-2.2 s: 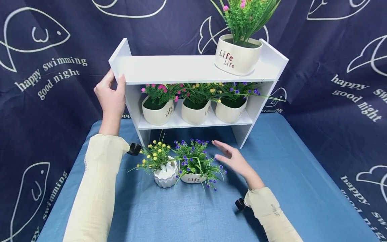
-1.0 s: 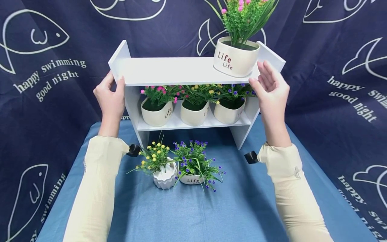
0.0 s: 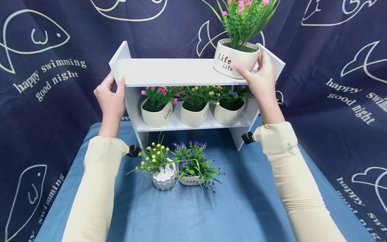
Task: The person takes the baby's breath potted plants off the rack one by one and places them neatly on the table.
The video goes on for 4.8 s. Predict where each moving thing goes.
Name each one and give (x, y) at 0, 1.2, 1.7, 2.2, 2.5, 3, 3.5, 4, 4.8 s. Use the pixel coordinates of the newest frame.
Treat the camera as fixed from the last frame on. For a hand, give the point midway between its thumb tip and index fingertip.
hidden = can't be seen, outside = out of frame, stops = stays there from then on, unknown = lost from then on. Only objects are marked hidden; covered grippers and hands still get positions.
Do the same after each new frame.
pink baby's breath in cream pot: (238, 45) (240, 47) (245, 51) (250, 56) (254, 58) (259, 66) (256, 82) (251, 98) (244, 125)
right hand: (250, 55) (248, 52) (250, 60) (257, 63) (260, 68) (265, 85) (262, 102) (258, 114) (253, 139)

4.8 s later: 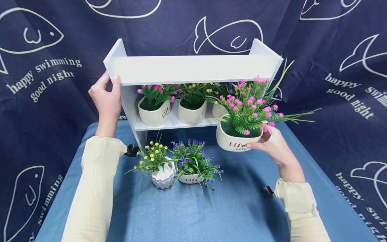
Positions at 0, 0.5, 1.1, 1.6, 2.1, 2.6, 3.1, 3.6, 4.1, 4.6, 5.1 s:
pink baby's breath in cream pot: (242, 122) (239, 136) (235, 145) (230, 151) (227, 156) (225, 158) stops
right hand: (251, 137) (249, 146) (246, 155) (241, 160) (237, 160) (235, 164) (232, 167) (232, 168) (259, 137) (286, 74) (276, 63)

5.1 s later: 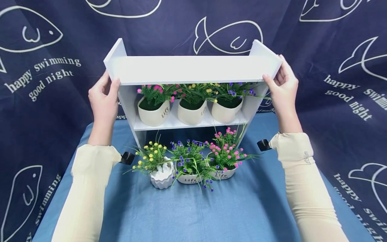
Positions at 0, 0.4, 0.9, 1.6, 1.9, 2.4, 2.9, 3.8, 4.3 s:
pink baby's breath in cream pot: (154, 105) (154, 105) (154, 105) (154, 105) (155, 105) (155, 105) (154, 107) (151, 118) (150, 122)
left hand: (117, 71) (112, 82) (130, 103) (148, 102) unknown

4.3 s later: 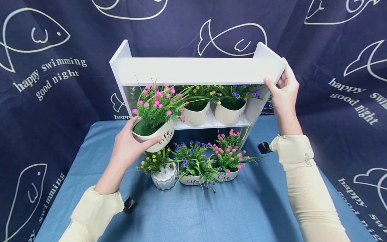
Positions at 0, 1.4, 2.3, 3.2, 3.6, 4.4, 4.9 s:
pink baby's breath in cream pot: (154, 123) (180, 141) (217, 178) (237, 202) (241, 202) (237, 198) (232, 194)
left hand: (152, 125) (175, 148) (209, 180) (229, 204) (234, 205) (230, 201) (222, 197)

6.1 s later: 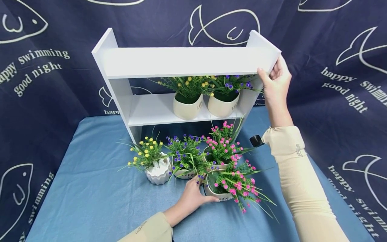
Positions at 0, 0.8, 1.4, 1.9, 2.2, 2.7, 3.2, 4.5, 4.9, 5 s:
left hand: (216, 188) (214, 177) (216, 166) (218, 160) (220, 144) (195, 107) (185, 100) (190, 96) stops

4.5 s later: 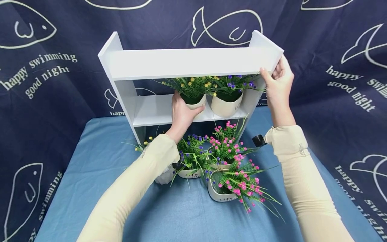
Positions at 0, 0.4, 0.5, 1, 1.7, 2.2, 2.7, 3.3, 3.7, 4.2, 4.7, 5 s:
yellow baby's breath in cream pot: (192, 97) (192, 97) (192, 97) (190, 99) (188, 105) (185, 110) (182, 116) (180, 126) (181, 137) (183, 153) (191, 175) (193, 182)
left hand: (193, 97) (193, 97) (193, 97) (191, 100) (188, 109) (184, 115) (180, 121) (177, 133) (175, 143) (176, 162) (183, 181) (187, 189)

